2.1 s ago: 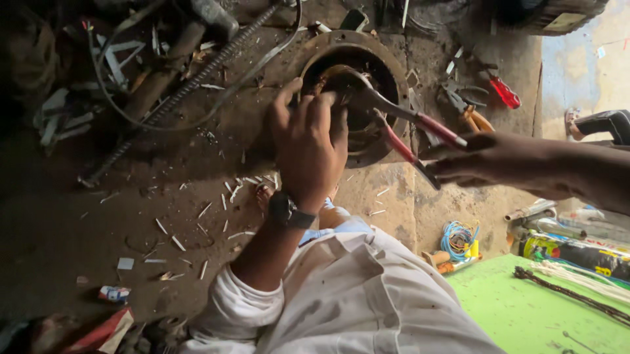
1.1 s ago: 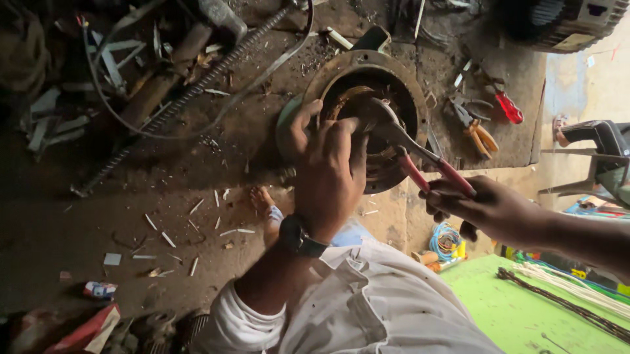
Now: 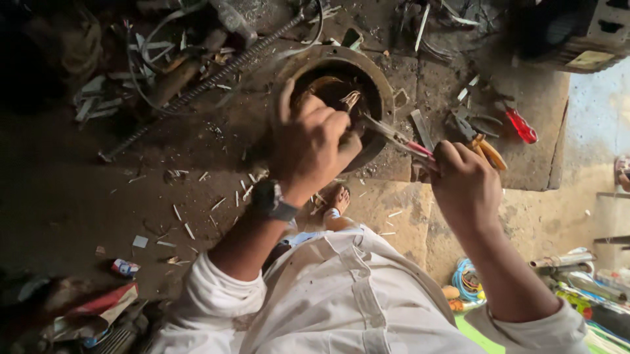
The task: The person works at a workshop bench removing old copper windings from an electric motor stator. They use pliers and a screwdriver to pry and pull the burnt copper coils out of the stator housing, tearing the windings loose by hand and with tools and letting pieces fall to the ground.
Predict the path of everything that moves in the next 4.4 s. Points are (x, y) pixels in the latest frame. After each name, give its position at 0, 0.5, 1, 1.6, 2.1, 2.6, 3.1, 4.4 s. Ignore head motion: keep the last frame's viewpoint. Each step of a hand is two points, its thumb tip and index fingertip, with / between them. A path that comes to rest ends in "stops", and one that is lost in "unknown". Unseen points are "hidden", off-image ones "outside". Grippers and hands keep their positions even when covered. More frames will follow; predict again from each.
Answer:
green motor stator housing with copper windings: (333, 106) (336, 103) (339, 107) (344, 112) (333, 105) (334, 104) (335, 110) (328, 106)
red-handled cable cutters: (402, 142) (450, 154) (446, 133) (439, 108) (439, 108) (439, 108) (439, 108) (392, 122)
red-handled screwdriver: (512, 116) (512, 116) (512, 116) (514, 108) (468, 169) (402, 154) (487, 132) (493, 127)
left hand: (356, 131)/(342, 129) (356, 125)/(326, 113) (357, 54)/(346, 58) (348, 150)/(321, 79) (339, 139)/(331, 61) (337, 127)/(325, 70) (343, 134)/(331, 130) (348, 132)/(336, 130)
right hand: (426, 160)/(441, 161) (466, 179)/(457, 180) (454, 123)/(459, 123) (522, 124)/(527, 120) (507, 196)/(497, 168) (426, 176)/(427, 153) (492, 144)/(505, 126) (429, 113)/(420, 92)

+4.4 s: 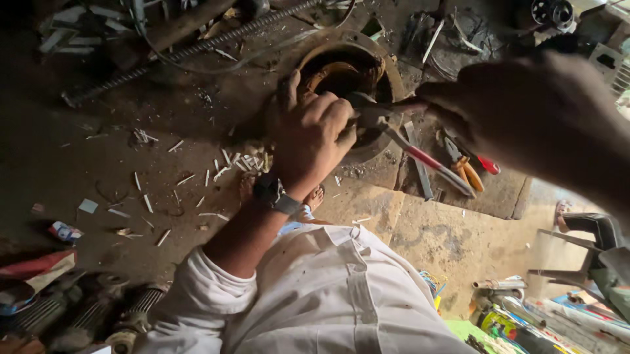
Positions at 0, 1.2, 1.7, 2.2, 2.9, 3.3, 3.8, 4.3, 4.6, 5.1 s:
green motor stator housing with copper windings: (340, 96) (333, 94) (340, 95) (345, 100) (348, 99) (362, 105) (349, 101) (349, 99) (343, 99) (342, 93)
red-handled cable cutters: (399, 126) (405, 161) (395, 149) (393, 152) (416, 149) (392, 152) stops
red-handled screwdriver: (486, 162) (486, 162) (486, 162) (486, 162) (486, 162) (477, 148) (475, 150) (465, 161) (431, 148) (368, 213)
left hand: (353, 127)/(344, 123) (348, 126)/(342, 110) (356, 136)/(347, 106) (355, 141)/(342, 112) (328, 97)/(308, 41) (363, 128)/(362, 69) (364, 69)/(361, 42) (356, 134)/(335, 89) (335, 114)/(333, 92) (337, 114)/(339, 90)
right hand: (441, 124)/(434, 101) (428, 215)/(426, 196) (428, 180)/(428, 167) (421, 192)/(419, 194) (417, 172)/(419, 171) (464, 149)/(473, 142) (483, 144)/(487, 143) (504, 187)/(498, 161) (459, 173)/(455, 152) (378, 232)/(378, 214)

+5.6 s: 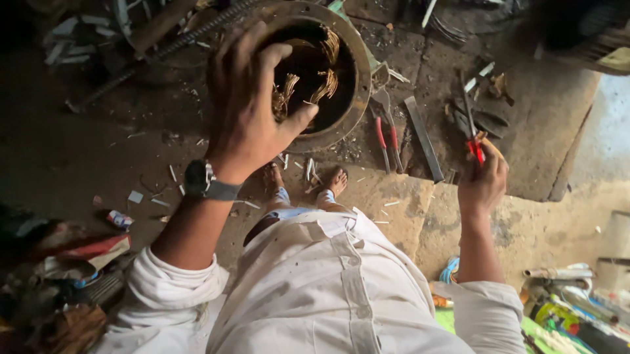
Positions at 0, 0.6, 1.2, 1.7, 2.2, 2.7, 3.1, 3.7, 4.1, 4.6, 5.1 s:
green motor stator housing with copper windings: (305, 75) (304, 78) (304, 70) (301, 76) (298, 73) (297, 72) (281, 67) (272, 68) (275, 68) (297, 79) (301, 87)
red-handled cable cutters: (386, 130) (385, 119) (435, 132) (348, 124) (354, 122) (317, 129) (315, 131) (332, 137) (333, 151) (336, 126) (416, 192)
left hand: (311, 107)/(286, 50) (315, 98)/(291, 52) (332, 36)/(321, 36) (314, 119)/(281, 72) (305, 110)/(283, 91) (301, 115)/(282, 77) (280, 104)/(269, 53) (273, 87)/(267, 51) (271, 85)/(264, 49) (237, 92)/(264, 57) (231, 99)/(279, 96)
right hand: (471, 154)/(481, 141) (383, 150)/(396, 131) (458, 175)/(461, 173) (415, 144)/(412, 115) (408, 153)/(426, 124) (361, 213)/(325, 216) (362, 212)/(325, 219) (350, 181)/(338, 206) (340, 198)/(354, 208) (371, 166)/(379, 162) (425, 229)/(442, 239)

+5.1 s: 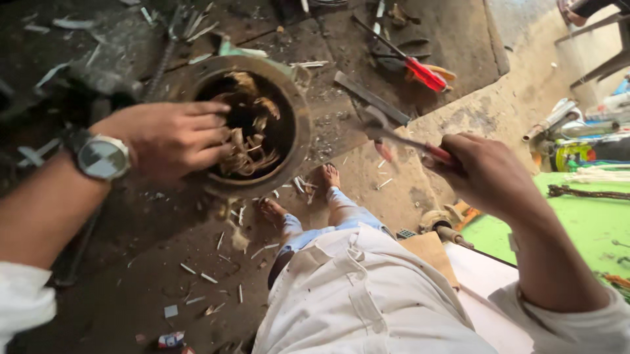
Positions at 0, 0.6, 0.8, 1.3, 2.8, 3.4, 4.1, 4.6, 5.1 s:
green motor stator housing with copper windings: (246, 124) (207, 113) (202, 121) (226, 120) (229, 128) (229, 132) (212, 141) (224, 129) (227, 131)
red-handled cable cutters: (399, 143) (346, 79) (345, 90) stops
red-handled screwdriver: (409, 61) (409, 61) (409, 61) (403, 47) (326, 163) (336, 177) (390, 64) (384, 75) (384, 75)
black-handled cutting pliers: (408, 49) (408, 49) (408, 49) (408, 49) (408, 49) (408, 49) (408, 49) (408, 49) (403, 36)
left hand: (195, 175)/(233, 144) (267, 138)/(234, 144) (268, 99)/(246, 119) (223, 154)/(187, 154) (165, 97)/(152, 95) (170, 106)/(155, 98) (135, 134)/(133, 130) (147, 170)/(129, 165) (194, 185)/(178, 180)
right hand: (426, 166)/(445, 164) (355, 112)/(359, 104) (377, 104)/(377, 86) (414, 56)/(418, 33) (406, 156)/(359, 146) (398, 187)/(377, 164) (400, 87)/(399, 64) (403, 50)/(399, 43) (401, 48)/(393, 34)

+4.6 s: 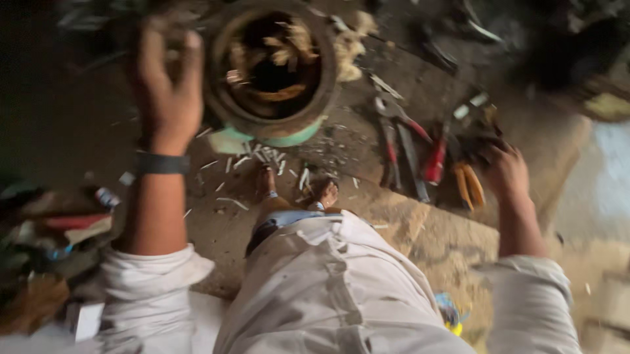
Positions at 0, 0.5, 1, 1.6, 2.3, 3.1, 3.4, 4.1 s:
green motor stator housing with copper windings: (274, 71) (270, 68) (270, 62) (265, 64) (257, 59) (263, 68) (275, 68) (275, 76)
black-handled cutting pliers: (480, 149) (479, 142) (448, 137) (337, 88) (327, 84) (352, 109) (430, 136) (489, 175)
left hand: (190, 43)/(183, 29) (210, 83)/(202, 69) (273, 99)/(257, 64) (269, 102)/(261, 80) (267, 97)/(262, 85) (271, 105)/(245, 57) (298, 110)/(273, 10) (284, 91)/(272, 28)
right hand: (468, 151)/(470, 143) (469, 149)/(472, 133) (446, 150)/(439, 158) (337, 113)/(355, 97) (343, 114)/(347, 79) (370, 119)/(382, 107) (415, 142)/(428, 142) (480, 174)/(500, 162)

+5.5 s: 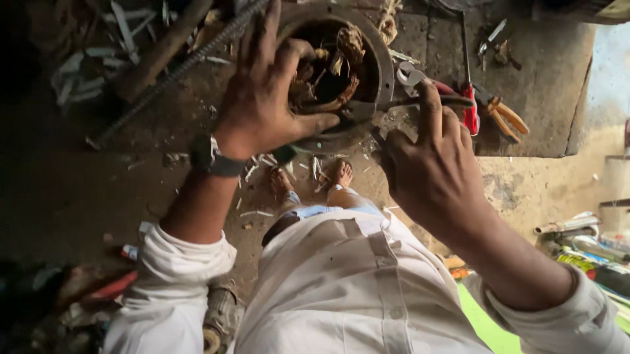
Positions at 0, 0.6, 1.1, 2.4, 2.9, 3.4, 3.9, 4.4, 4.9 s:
black-handled cutting pliers: (392, 112) (386, 125) (382, 128) (376, 127) (384, 130) (378, 133) (372, 134) (366, 136) (465, 133)
left hand: (331, 120)/(307, 51) (328, 112)/(296, 65) (327, 109)/(300, 73) (331, 117)/(302, 68) (326, 123)/(305, 60) (332, 127)/(306, 68) (332, 125)/(302, 73) (333, 122)/(299, 69) (342, 109)/(299, 54)
right hand: (381, 158)/(391, 143) (364, 160)/(386, 157) (357, 161)/(368, 155) (359, 158)/(381, 128) (378, 174)/(395, 168) (350, 180)/(374, 177) (353, 171)/(383, 155) (362, 169)/(385, 164) (456, 145)/(472, 151)

